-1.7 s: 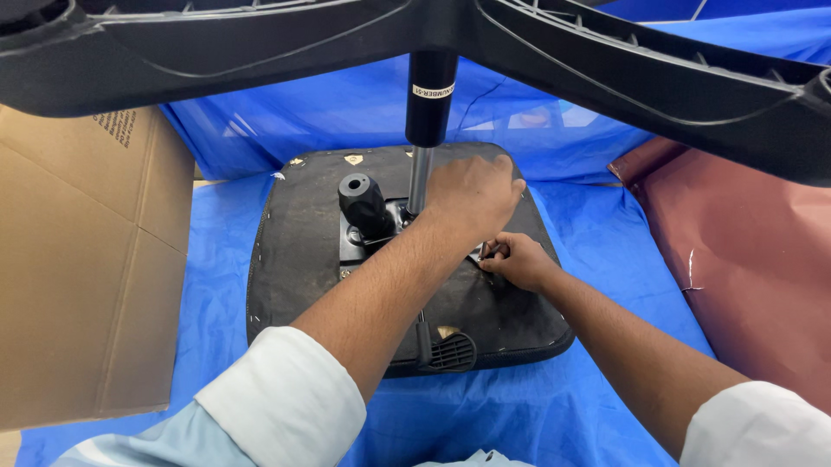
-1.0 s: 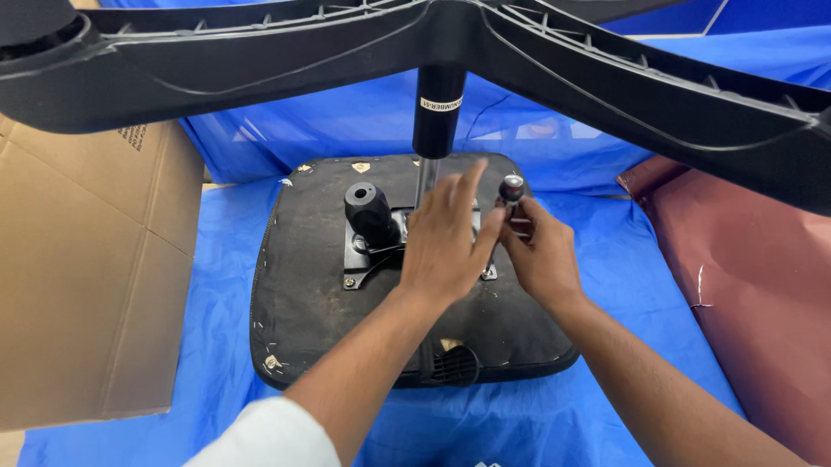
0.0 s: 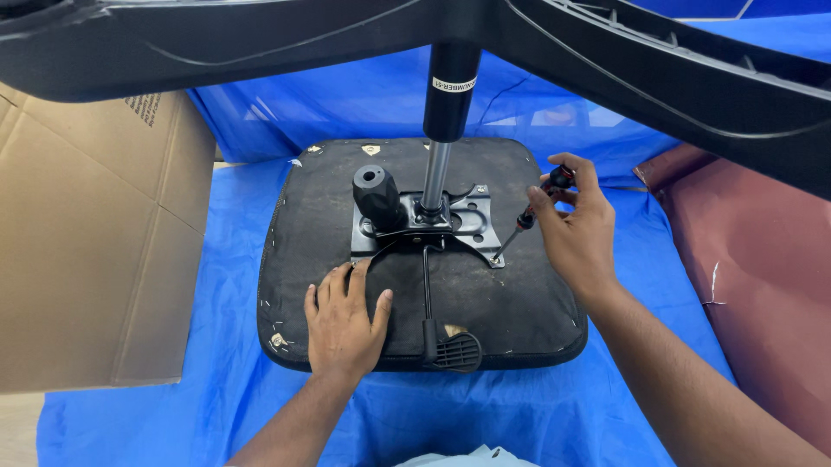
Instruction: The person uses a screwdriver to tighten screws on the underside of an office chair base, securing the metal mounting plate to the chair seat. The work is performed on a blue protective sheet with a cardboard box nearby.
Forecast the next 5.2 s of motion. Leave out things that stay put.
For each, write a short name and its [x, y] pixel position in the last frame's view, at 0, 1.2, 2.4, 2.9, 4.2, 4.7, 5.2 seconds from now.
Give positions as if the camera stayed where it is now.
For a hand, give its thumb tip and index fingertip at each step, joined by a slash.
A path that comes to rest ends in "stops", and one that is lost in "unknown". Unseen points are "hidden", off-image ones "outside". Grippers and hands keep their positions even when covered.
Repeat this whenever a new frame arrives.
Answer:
dark red-handled screwdriver: [531, 213] [514, 204] [526, 207] stops
right hand: [531, 192]/[551, 162] [509, 184]/[520, 155] [536, 182]/[557, 151] [532, 190]/[558, 153] [513, 194]/[535, 164] [523, 196]/[543, 161] [525, 191]/[536, 159]

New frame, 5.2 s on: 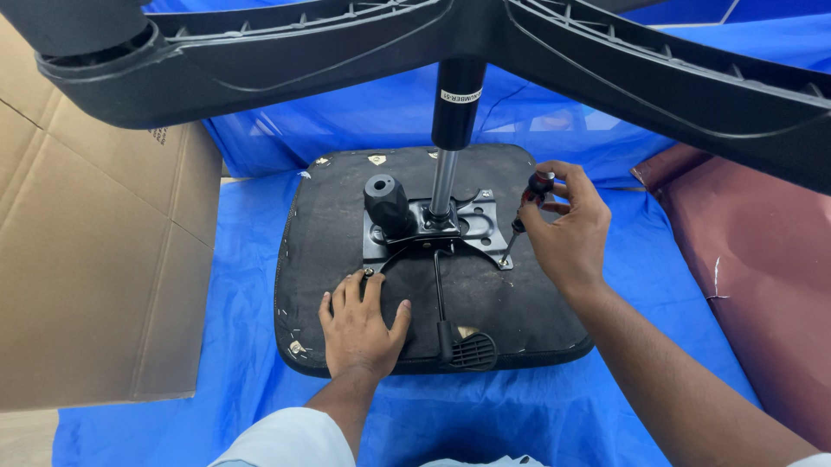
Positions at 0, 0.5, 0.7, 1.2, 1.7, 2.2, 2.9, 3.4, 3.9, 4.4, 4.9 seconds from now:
left hand: [405, 303]/[377, 275] [404, 306]/[378, 274] [403, 307]/[378, 275] [402, 307]/[378, 276] [402, 305]/[378, 276] [401, 305]/[378, 275] [400, 304]/[376, 274] [391, 288]/[368, 263] [355, 277]/[325, 245] stops

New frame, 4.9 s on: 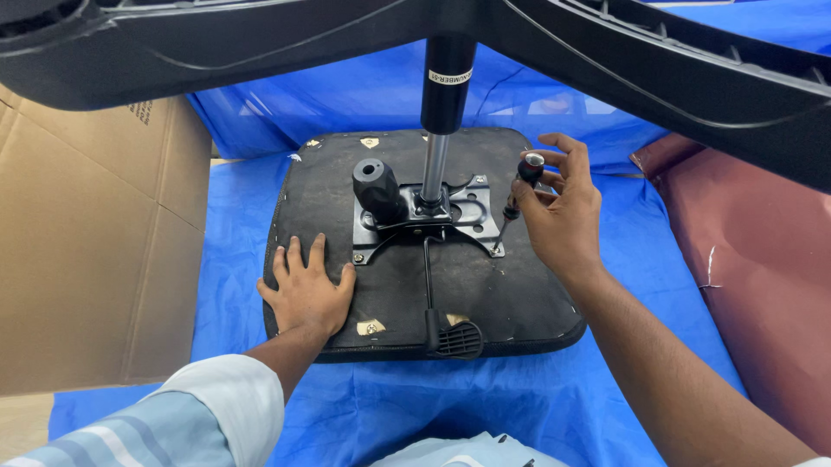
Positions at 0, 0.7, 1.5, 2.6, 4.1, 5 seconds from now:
left hand: [349, 268]/[316, 235] [326, 254]/[291, 223] stops
right hand: [518, 181]/[541, 143] [512, 182]/[527, 147] [514, 189]/[525, 159] stops

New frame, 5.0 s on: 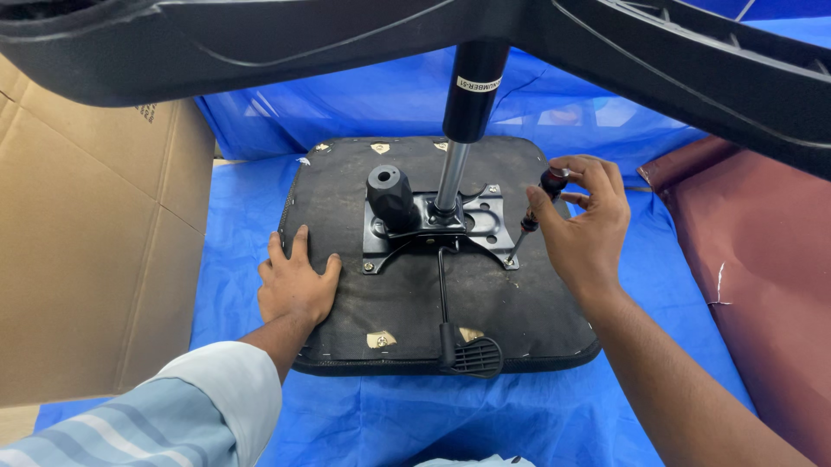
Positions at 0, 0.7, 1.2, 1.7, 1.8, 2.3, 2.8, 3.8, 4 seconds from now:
right hand: [534, 190]/[551, 168] [534, 189]/[550, 161] [547, 193]/[566, 156] [552, 194]/[570, 160] [546, 190]/[559, 164] [541, 188]/[553, 164] [534, 192]/[549, 166] [539, 191]/[562, 164] [546, 190]/[568, 155]

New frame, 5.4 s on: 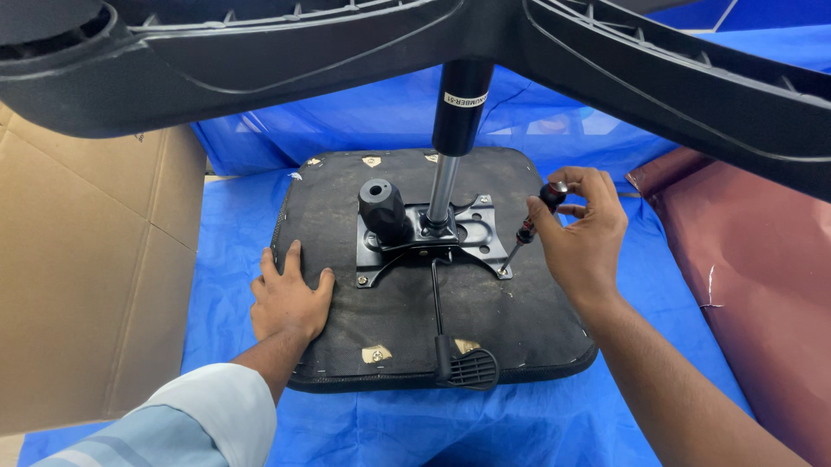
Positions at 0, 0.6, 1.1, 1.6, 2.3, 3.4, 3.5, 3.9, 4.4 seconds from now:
right hand: [534, 198]/[549, 182] [534, 198]/[550, 169] [532, 200]/[544, 169] [544, 200]/[562, 165] [529, 194]/[546, 173] [528, 196]/[551, 183] [534, 198]/[560, 173] [529, 194]/[545, 179] [528, 192]/[542, 172]

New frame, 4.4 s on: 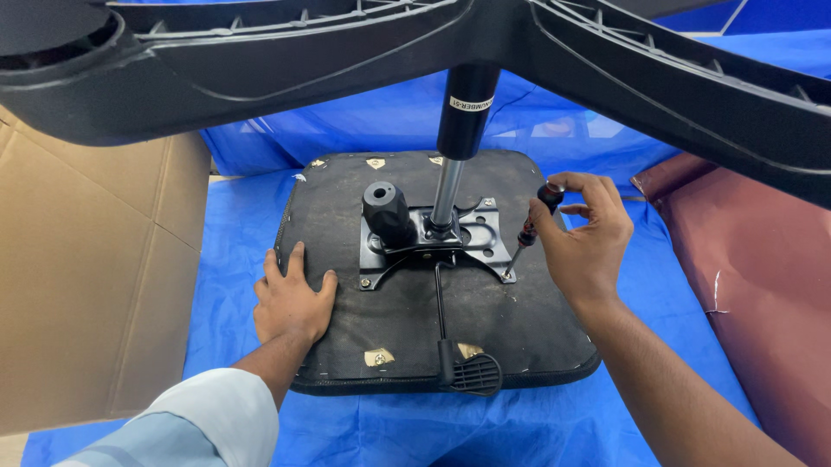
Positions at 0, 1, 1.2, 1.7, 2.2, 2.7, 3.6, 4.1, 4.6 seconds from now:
right hand: [535, 197]/[549, 178] [541, 200]/[556, 175] [544, 197]/[553, 173] [538, 203]/[554, 181] [542, 202]/[558, 182] [541, 195]/[549, 171] [553, 195]/[556, 171] [546, 196]/[550, 175] [544, 196]/[548, 175]

